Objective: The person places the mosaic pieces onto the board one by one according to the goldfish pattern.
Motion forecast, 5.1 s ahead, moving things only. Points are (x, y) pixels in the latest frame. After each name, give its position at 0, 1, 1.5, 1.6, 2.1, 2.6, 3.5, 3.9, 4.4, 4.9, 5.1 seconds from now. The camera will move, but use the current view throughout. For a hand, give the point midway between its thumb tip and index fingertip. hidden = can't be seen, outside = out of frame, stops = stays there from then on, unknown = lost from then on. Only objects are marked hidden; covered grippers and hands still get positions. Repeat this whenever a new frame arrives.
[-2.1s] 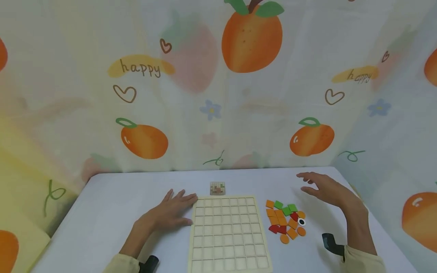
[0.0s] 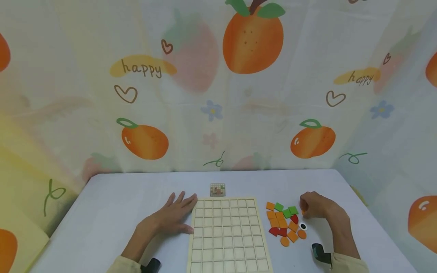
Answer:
orange round mosaic piece: (305, 213) (285, 196) (252, 199) (247, 200) (221, 207) (202, 216) (198, 221) stops
right hand: (297, 212) (278, 198) (247, 200) (242, 202) (217, 210) (200, 218) (193, 222) (193, 221) (212, 214) (237, 212) (252, 214)

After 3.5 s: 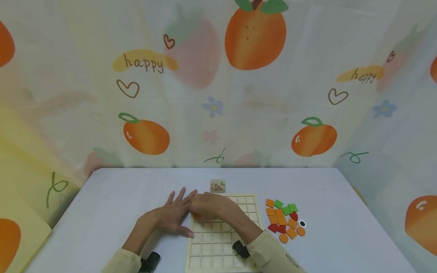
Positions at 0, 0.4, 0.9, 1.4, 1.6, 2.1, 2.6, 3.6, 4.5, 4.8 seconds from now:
orange round mosaic piece: (301, 231) (301, 231) (301, 231) (301, 231) (301, 231) (301, 231) (303, 233) (306, 236) (269, 215) (244, 211)
right hand: (192, 217) (193, 217) (211, 210) (236, 208) (251, 211) (279, 222) (293, 232) (298, 236) (263, 218) (239, 215)

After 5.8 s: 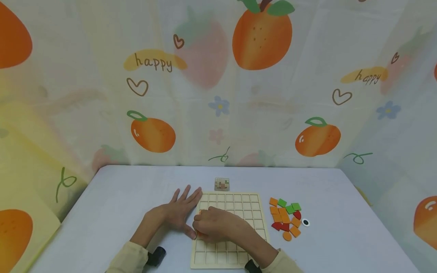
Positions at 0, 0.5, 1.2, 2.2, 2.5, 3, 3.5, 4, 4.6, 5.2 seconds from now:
orange round mosaic piece: (287, 236) (287, 236) (287, 236) hidden hidden (292, 247) (293, 249) (272, 235) (232, 225) (211, 240)
right hand: (197, 232) (200, 235) (203, 234) (277, 239) unknown

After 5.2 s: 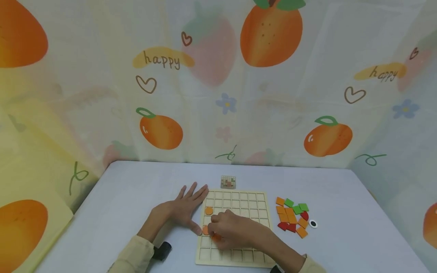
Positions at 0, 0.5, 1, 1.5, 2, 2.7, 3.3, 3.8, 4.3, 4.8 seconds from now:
red quarter-circle mosaic piece: (283, 226) (283, 226) (283, 226) (283, 226) (283, 226) (283, 226) (283, 226) (275, 223) (275, 220) (276, 210)
right hand: (212, 237) (210, 241) (212, 238) (238, 207) (267, 191) (279, 200) (277, 221) (274, 225) (276, 221) (272, 211)

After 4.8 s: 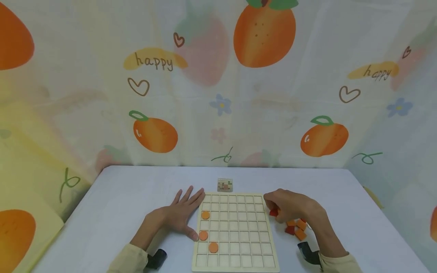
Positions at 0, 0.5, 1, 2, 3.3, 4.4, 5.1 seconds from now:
red quarter-circle mosaic piece: (274, 212) (247, 208) (227, 214) (223, 216) stops
right hand: (270, 213) (245, 211) (224, 217) (219, 216) (225, 212) (268, 189) (268, 201)

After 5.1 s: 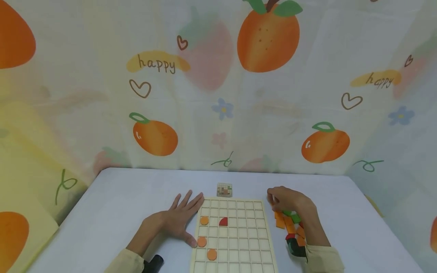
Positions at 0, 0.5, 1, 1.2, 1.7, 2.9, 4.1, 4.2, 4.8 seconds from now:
orange square mosaic piece: (275, 206) (273, 205) (272, 203) (272, 203) (265, 202) (225, 226) (223, 230) stops
right hand: (268, 207) (268, 207) (269, 206) (269, 205) (261, 204) (221, 228) (219, 231) (220, 229) (234, 212)

